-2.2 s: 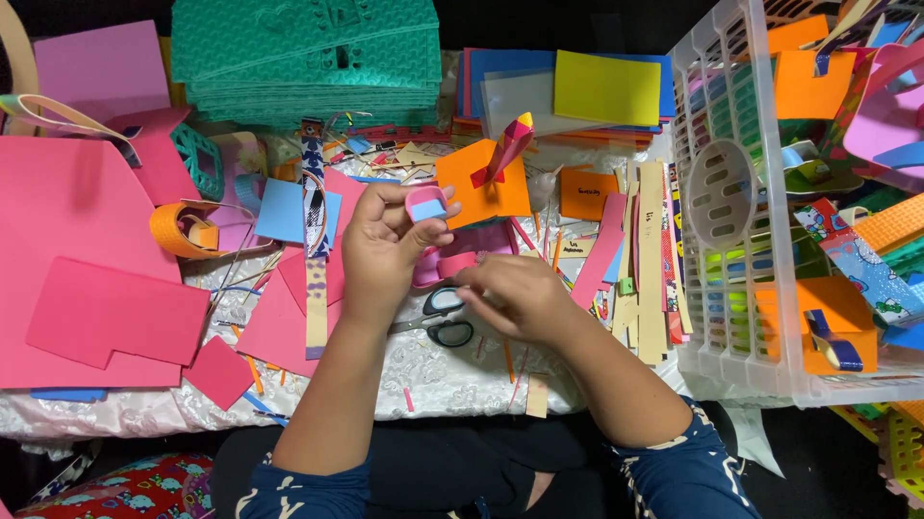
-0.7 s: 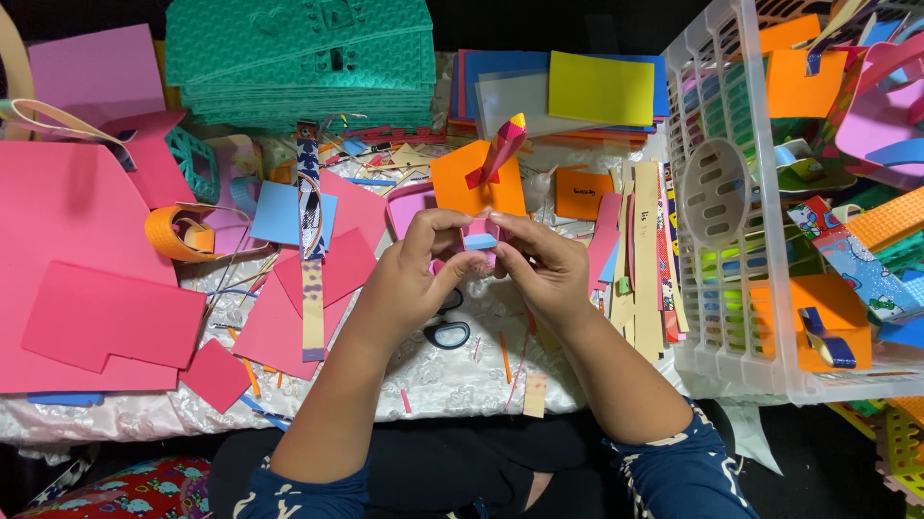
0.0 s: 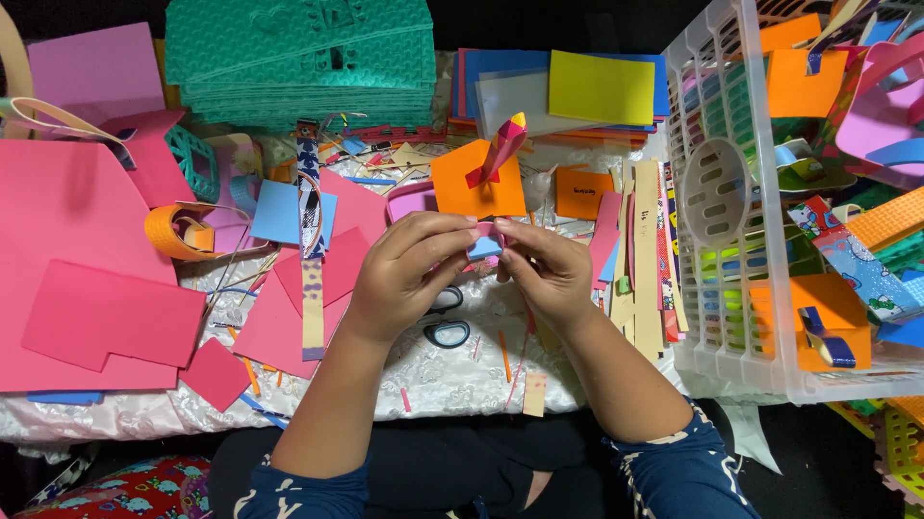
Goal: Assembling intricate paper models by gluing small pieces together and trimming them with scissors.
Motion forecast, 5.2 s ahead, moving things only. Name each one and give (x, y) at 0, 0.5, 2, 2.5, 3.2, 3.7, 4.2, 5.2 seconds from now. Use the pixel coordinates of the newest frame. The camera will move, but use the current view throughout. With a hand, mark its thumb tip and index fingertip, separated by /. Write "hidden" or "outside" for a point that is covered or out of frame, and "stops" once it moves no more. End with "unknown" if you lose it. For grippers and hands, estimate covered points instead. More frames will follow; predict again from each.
small pink and blue paper model: (484, 244) (489, 248) (387, 189) (382, 180) (399, 223) (442, 250) stops
black-handled scissors: (437, 320) (437, 320) (424, 322) (424, 321) (468, 253) (480, 262) (483, 260) (487, 254)
left hand: (474, 251)/(484, 236) (483, 259)/(483, 236) (376, 195)/(373, 163) (396, 200)/(374, 156) (411, 253)/(394, 192) (450, 282)/(442, 217) (451, 287)/(443, 224) (440, 284)/(435, 222)
right hand: (500, 248)/(497, 220) (497, 260)/(498, 228) (433, 323)/(438, 312) (445, 333)/(438, 307) (468, 276)/(470, 237) (466, 293)/(480, 254) (469, 291)/(489, 258) (489, 269)/(499, 261)

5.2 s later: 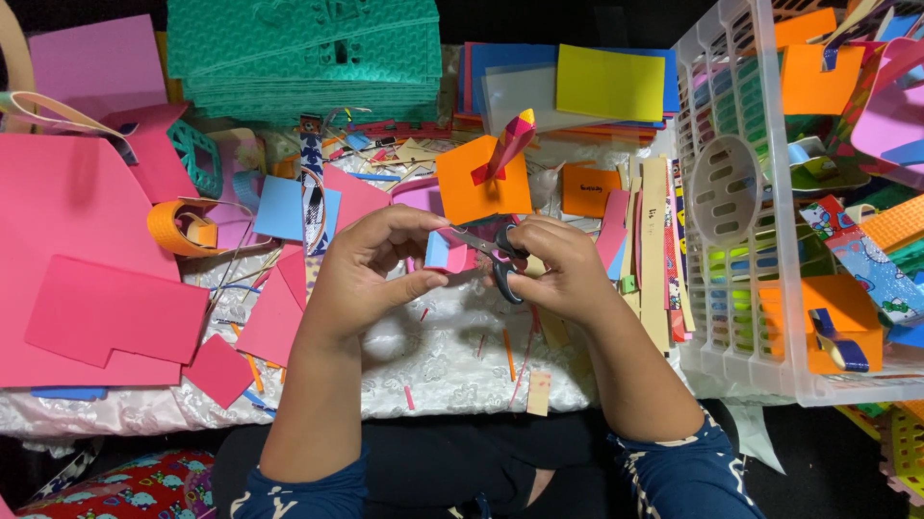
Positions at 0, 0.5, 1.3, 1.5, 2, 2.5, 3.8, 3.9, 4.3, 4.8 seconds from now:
small pink and blue paper model: (446, 251) (444, 253) (437, 248) (441, 249) (455, 263) (455, 268) (451, 270) (451, 270) (396, 206) (379, 189)
black-handled scissors: (494, 252) (499, 250) (498, 257) (500, 258) (498, 259) (499, 260) (499, 261) (499, 261) (485, 314) (438, 321)
left hand: (446, 283)/(440, 219) (444, 285)/(440, 223) (437, 282)/(429, 217) (441, 284)/(433, 219) (458, 293)/(457, 240) (450, 299)/(454, 247) (447, 299)/(449, 246) (449, 298)/(451, 246) (404, 233)/(387, 175) (387, 212)/(367, 170)
right hand: (494, 267)/(505, 259) (508, 261)/(511, 252) (490, 287)/(508, 267) (492, 287)/(508, 267) (496, 282)/(507, 265) (506, 274)/(510, 259) (506, 274)/(512, 262) (507, 271)/(511, 260) (495, 325)/(489, 315) (465, 322)/(473, 320)

